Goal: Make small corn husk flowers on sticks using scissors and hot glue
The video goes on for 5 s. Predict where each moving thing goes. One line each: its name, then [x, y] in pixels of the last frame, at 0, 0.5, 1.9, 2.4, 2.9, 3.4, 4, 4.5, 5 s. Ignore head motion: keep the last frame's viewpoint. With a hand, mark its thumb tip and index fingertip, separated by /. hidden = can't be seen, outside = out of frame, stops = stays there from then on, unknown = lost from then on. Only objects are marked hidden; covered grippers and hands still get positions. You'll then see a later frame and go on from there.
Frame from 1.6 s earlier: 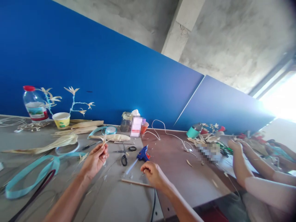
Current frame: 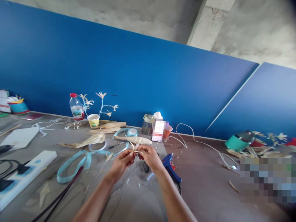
corn husk flower on wire stem: [134, 149] [136, 151] [138, 152] [140, 156] [141, 158] [135, 153] [136, 150] [137, 152] [137, 155]
thin wooden stick: [147, 158] hidden hidden [154, 165] [154, 168] [162, 173] hidden hidden [150, 165]
left hand: [133, 154]/[135, 155] [135, 156]/[137, 157] [137, 157]/[138, 159] [138, 159]/[139, 163] [139, 160]/[139, 165] [133, 155]/[134, 158] [134, 154]/[135, 157] [136, 156]/[136, 159] [137, 157]/[136, 161]
right hand: [138, 150]/[136, 156] [138, 149]/[137, 155] [139, 152]/[140, 157] [140, 153]/[145, 159] [143, 154]/[146, 161] [151, 146]/[148, 150] [139, 151]/[137, 158] [139, 150]/[140, 156] [139, 152]/[138, 148]

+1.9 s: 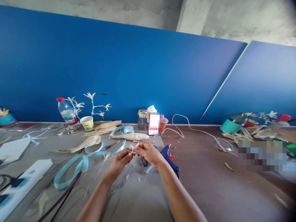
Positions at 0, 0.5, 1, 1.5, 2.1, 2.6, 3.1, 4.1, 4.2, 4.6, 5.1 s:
corn husk flower on wire stem: [133, 149] [136, 153] [136, 155] [131, 150] [131, 148] [132, 149] [132, 152] [132, 150] [132, 150] [132, 150] [134, 148]
thin wooden stick: hidden [145, 160] [146, 164] [155, 167] hidden hidden [144, 161] [145, 162] [145, 162] [146, 165] [148, 165]
right hand: [133, 149]/[136, 153] [135, 150]/[140, 154] [137, 151]/[142, 156] [145, 141]/[143, 146] [134, 148]/[133, 155] [134, 147]/[136, 153] [134, 149]/[133, 145] [133, 147]/[134, 151] [133, 147]/[135, 152] [134, 149]/[137, 151] [138, 147]/[140, 148]

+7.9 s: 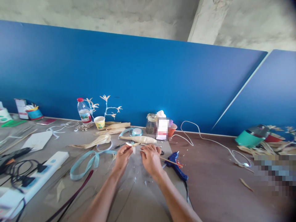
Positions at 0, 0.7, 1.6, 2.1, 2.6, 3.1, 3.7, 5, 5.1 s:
corn husk flower on wire stem: [132, 146] [128, 143] [126, 140] [130, 141] [132, 145] [133, 149] [132, 149] [127, 144] [127, 144]
small corn husk stamen piece: hidden hidden hidden hidden [142, 144] [143, 144] [144, 143] [137, 149] [137, 149]
left hand: [134, 148]/[134, 148] [129, 145]/[128, 145] [127, 146]/[127, 145] [130, 148]/[131, 147] [133, 151]/[134, 151] [133, 154]/[136, 155] [131, 154]/[132, 153] [131, 146]/[131, 149] [130, 145]/[130, 148]
right hand: [142, 152]/[141, 150] [142, 170]/[139, 171] [129, 166]/[131, 163] [135, 164]/[137, 162] [145, 150]/[143, 151] [145, 148]/[143, 151] [146, 147]/[144, 149] [138, 155]/[136, 159] [138, 154]/[137, 158]

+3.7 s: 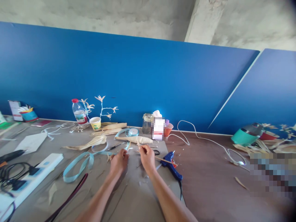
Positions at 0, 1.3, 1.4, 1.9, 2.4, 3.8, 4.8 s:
corn husk flower on wire stem: [128, 149] [121, 145] [121, 145] [130, 148] [134, 150] [130, 148] [130, 149]
thin wooden stick: [159, 158] [157, 158] [157, 158] [158, 158] [159, 158] [147, 146] [147, 146]
small corn husk stamen piece: [139, 144] [132, 150] [131, 150] [132, 148] [136, 147] hidden hidden
left hand: [126, 155]/[127, 154] [125, 146]/[125, 150] [124, 146]/[124, 149] [130, 149]/[130, 149] [135, 153]/[135, 153] [130, 151]/[130, 153] [131, 152]/[130, 154]
right hand: [141, 147]/[139, 150] [132, 156]/[131, 159] [132, 155]/[131, 159] [132, 155]/[133, 158] [135, 150]/[134, 156] [158, 146]/[158, 148] [156, 156]/[153, 155]

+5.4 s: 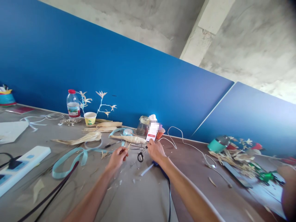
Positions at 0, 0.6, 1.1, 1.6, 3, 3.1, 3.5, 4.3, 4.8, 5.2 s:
black-handled scissors: [141, 151] [135, 150] [132, 156] [140, 155] [130, 160] [130, 160] [131, 160] [131, 161] stops
left hand: [129, 150]/[128, 153] [134, 154]/[132, 156] [132, 151]/[130, 155] [132, 152]/[131, 152] [133, 151]/[131, 156] [133, 151]/[131, 156] [133, 150]/[130, 155] [127, 146]/[124, 148] [123, 144]/[121, 147] [123, 144]/[121, 147]
right hand: [149, 147]/[148, 148] [141, 151]/[139, 147] [131, 161]/[134, 148] [138, 155]/[138, 151] [133, 164]/[132, 159] [133, 164]/[132, 159] [133, 163]/[132, 159] [132, 164]/[131, 160] [132, 168]/[129, 164] [133, 167]/[130, 162]

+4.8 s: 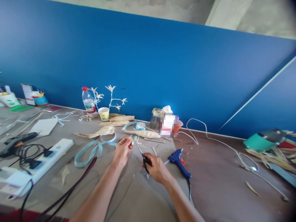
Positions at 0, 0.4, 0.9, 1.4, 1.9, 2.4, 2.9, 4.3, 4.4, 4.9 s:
black-handled scissors: [143, 156] [144, 156] [144, 156] [144, 156] [153, 150] [154, 150] [145, 154] [144, 158] stops
left hand: [133, 138]/[131, 141] [133, 138]/[132, 141] [133, 138]/[132, 141] [133, 138]/[132, 142] [134, 139]/[133, 142] [138, 143]/[138, 147] [136, 142]/[135, 146] [135, 142]/[135, 145] [135, 142]/[135, 145] [135, 139]/[136, 146]
right hand: [144, 163]/[141, 158] [145, 163]/[142, 157] [144, 163]/[142, 158] [145, 162]/[142, 159] [151, 155]/[153, 149] [156, 155]/[158, 148] [144, 161]/[143, 155] [143, 164]/[142, 161] stops

